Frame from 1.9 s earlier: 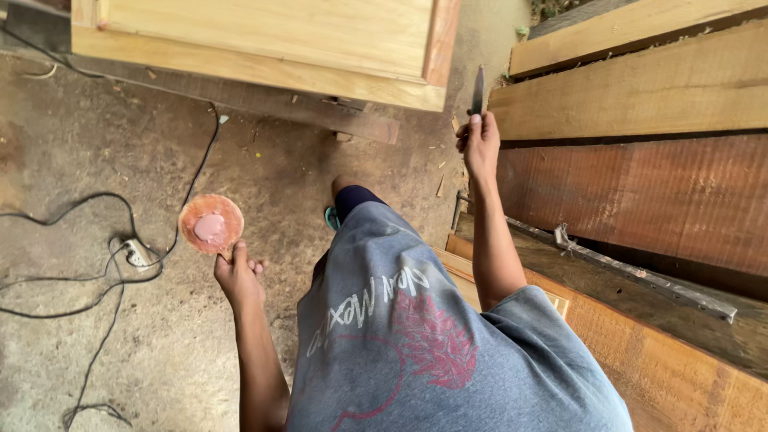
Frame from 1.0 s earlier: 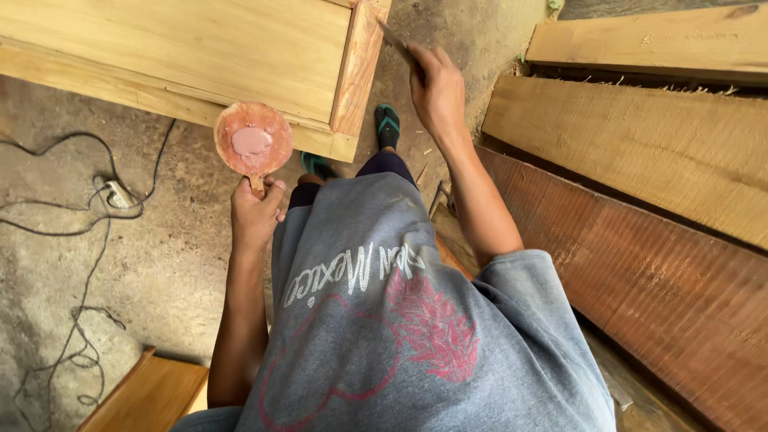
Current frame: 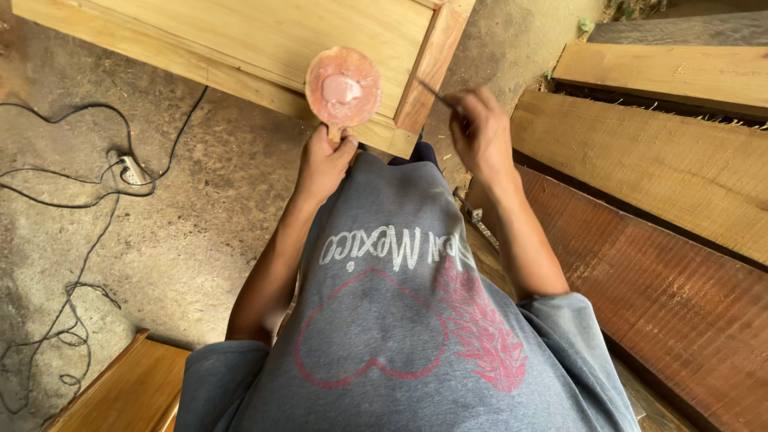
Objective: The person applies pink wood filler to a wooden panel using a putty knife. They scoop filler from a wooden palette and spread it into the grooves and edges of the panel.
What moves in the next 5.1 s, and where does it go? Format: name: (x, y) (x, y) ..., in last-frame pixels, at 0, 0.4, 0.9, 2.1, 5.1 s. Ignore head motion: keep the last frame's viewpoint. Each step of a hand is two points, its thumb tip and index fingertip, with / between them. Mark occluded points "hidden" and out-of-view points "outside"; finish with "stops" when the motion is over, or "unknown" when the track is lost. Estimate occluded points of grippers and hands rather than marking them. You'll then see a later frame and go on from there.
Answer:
round wooden palette with pink filler: (343, 88) (355, 85) (317, 84) (304, 86) (306, 85)
putty knife with dark handle: (445, 102) (395, 123) (446, 82) (428, 27) (439, 54)
left hand: (353, 137)/(348, 138) (363, 136)/(354, 129) (336, 132)/(331, 135) (326, 133)/(318, 131) (331, 132)/(322, 129)
right hand: (457, 114)/(447, 97) (416, 144)/(402, 120) (454, 98)/(455, 88) (448, 43)/(433, 34) (464, 66)/(448, 48)

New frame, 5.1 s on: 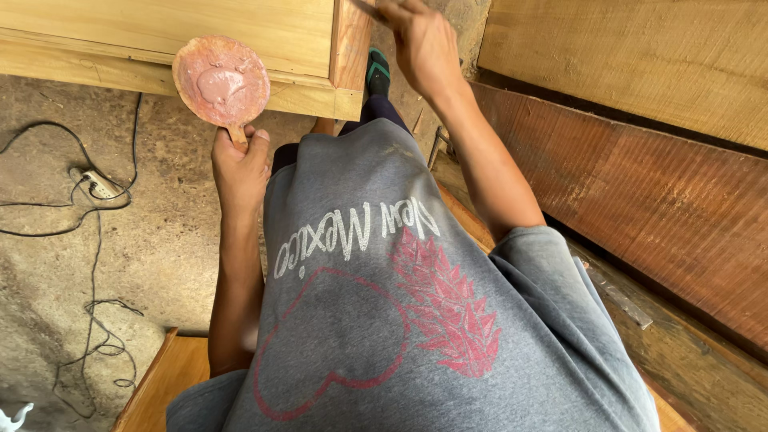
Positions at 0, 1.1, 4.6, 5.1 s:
round wooden palette with pink filler: (221, 80) (221, 80) (235, 73) (229, 69)
putty knife with dark handle: (374, 12) hidden hidden (381, 55)
right hand: (407, 23)/(384, 3) (393, 20)/(394, 23) unknown

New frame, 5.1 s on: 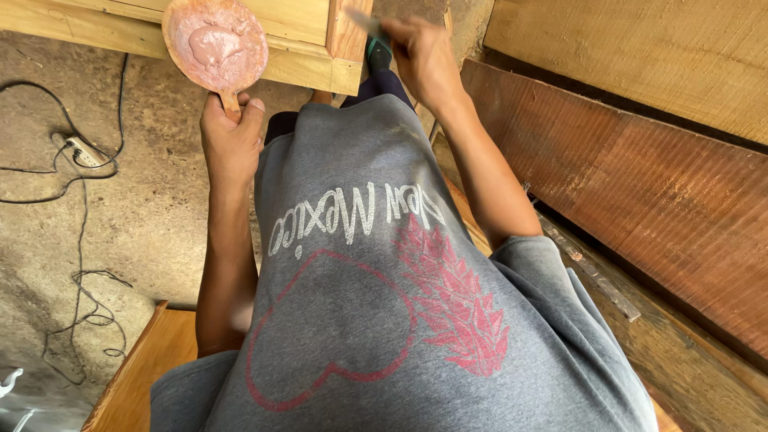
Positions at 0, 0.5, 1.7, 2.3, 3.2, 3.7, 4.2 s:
round wooden palette with pink filler: (215, 43) (220, 55) (221, 55) (221, 61) (212, 61) (200, 62) (190, 61)
putty knife with dark handle: (372, 26) hidden (358, 51) (357, 78) (358, 88) hidden hidden
left hand: (258, 100)/(247, 96) (260, 106)/(249, 100) (259, 107)/(250, 103) (260, 108)/(249, 103) (253, 108)/(243, 103) (243, 111)/(232, 105) (237, 106)/(224, 103)
right hand: (396, 36)/(385, 28) (398, 51)/(384, 30) (379, 84)/(362, 56) (374, 95)/(361, 81) (370, 109)/(358, 94) (381, 70)/(360, 52) (377, 40)/(379, 29)

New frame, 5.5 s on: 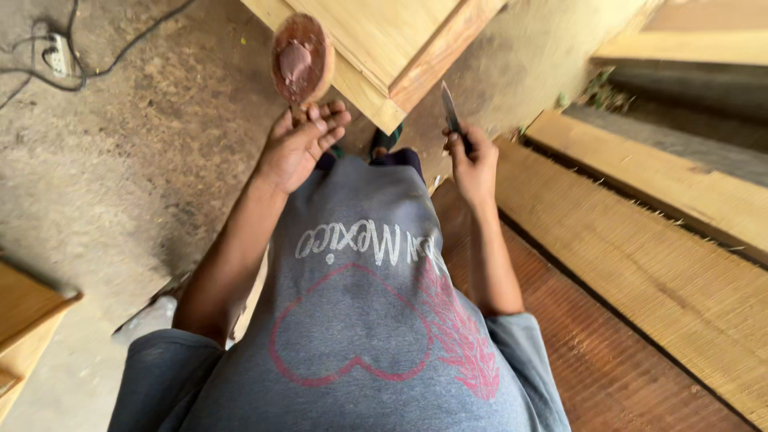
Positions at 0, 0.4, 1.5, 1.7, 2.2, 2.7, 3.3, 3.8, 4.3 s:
round wooden palette with pink filler: (301, 60) (239, 89) (267, 70) (279, 72) (224, 78) (163, 53) (107, 21) outside outside
putty knife with dark handle: (452, 118) (397, 164) outside outside outside outside (336, 98) (361, 78) (263, 100)
light wooden framed door panel: (366, 24) (366, 24) outside outside outside outside outside outside outside
left hand: (321, 123)/(312, 117) (277, 152)/(261, 147) (307, 90)/(298, 99) (323, 89)/(315, 97) (282, 99)/(272, 106) (225, 96)/(207, 103) (159, 67)/(143, 63) (151, 52)/(134, 38) outside
right hand: (452, 133)/(449, 127) (382, 175)/(389, 171) outside outside outside (410, 4)/(429, 30) (331, 116)/(340, 118) (339, 101)/(356, 113) (240, 114)/(251, 125)

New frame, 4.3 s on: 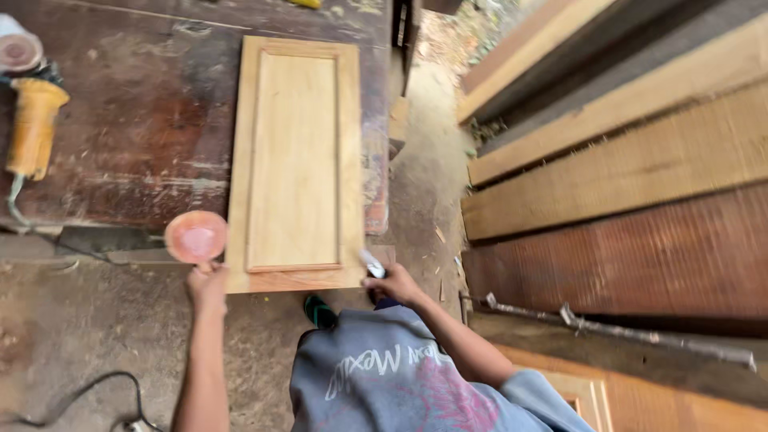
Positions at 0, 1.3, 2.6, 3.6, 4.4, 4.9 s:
round wooden palette with pink filler: (196, 238) (215, 305) (242, 275) (293, 280) (345, 297) (324, 281)
putty knife with dark handle: (374, 266) (436, 121) outside (279, 111) (273, 246) (295, 256)
light wooden framed door panel: (296, 160) (255, 121) (283, 130) (307, 153) stops
left hand: (228, 265)/(222, 269) (254, 295)/(247, 301) (268, 267)/(264, 267) (312, 263)/(317, 266) (361, 275)/(367, 278) (343, 272)/(347, 265)
right hand: (364, 284)/(372, 288) (425, 132)/(429, 131) outside (283, 117)/(282, 120) (280, 249)/(281, 252) (297, 242)/(292, 251)

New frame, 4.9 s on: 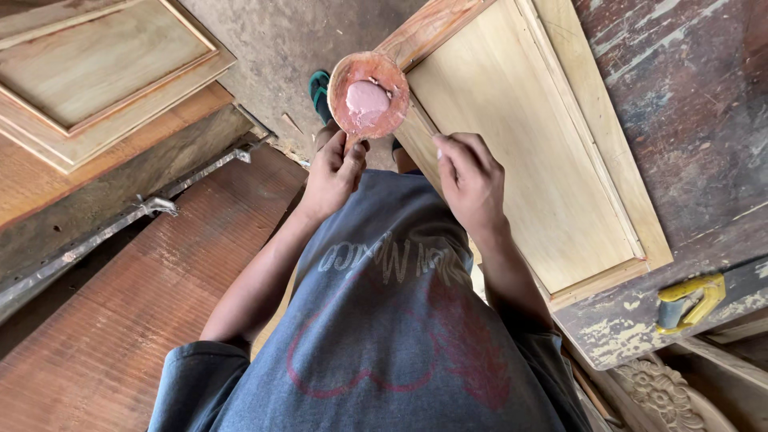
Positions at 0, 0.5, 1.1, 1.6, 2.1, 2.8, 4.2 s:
round wooden palette with pink filler: (368, 96) (374, 99) (341, 84) (325, 80) (326, 77) (330, 79) (332, 79)
putty knife with dark handle: (430, 127) (419, 129) (445, 121) (436, 89) (445, 95) (459, 87) (444, 98)
left hand: (360, 144)/(364, 148) (368, 153)/(365, 144) (358, 138)/(350, 129) (347, 133)/(339, 127) (348, 128)/(339, 127) stops
right hand: (444, 149)/(439, 135) (442, 154)/(433, 132) (459, 133)/(455, 119) (450, 107)/(445, 91) (447, 107)/(437, 95) (457, 95)/(447, 89) (454, 110)/(444, 104)

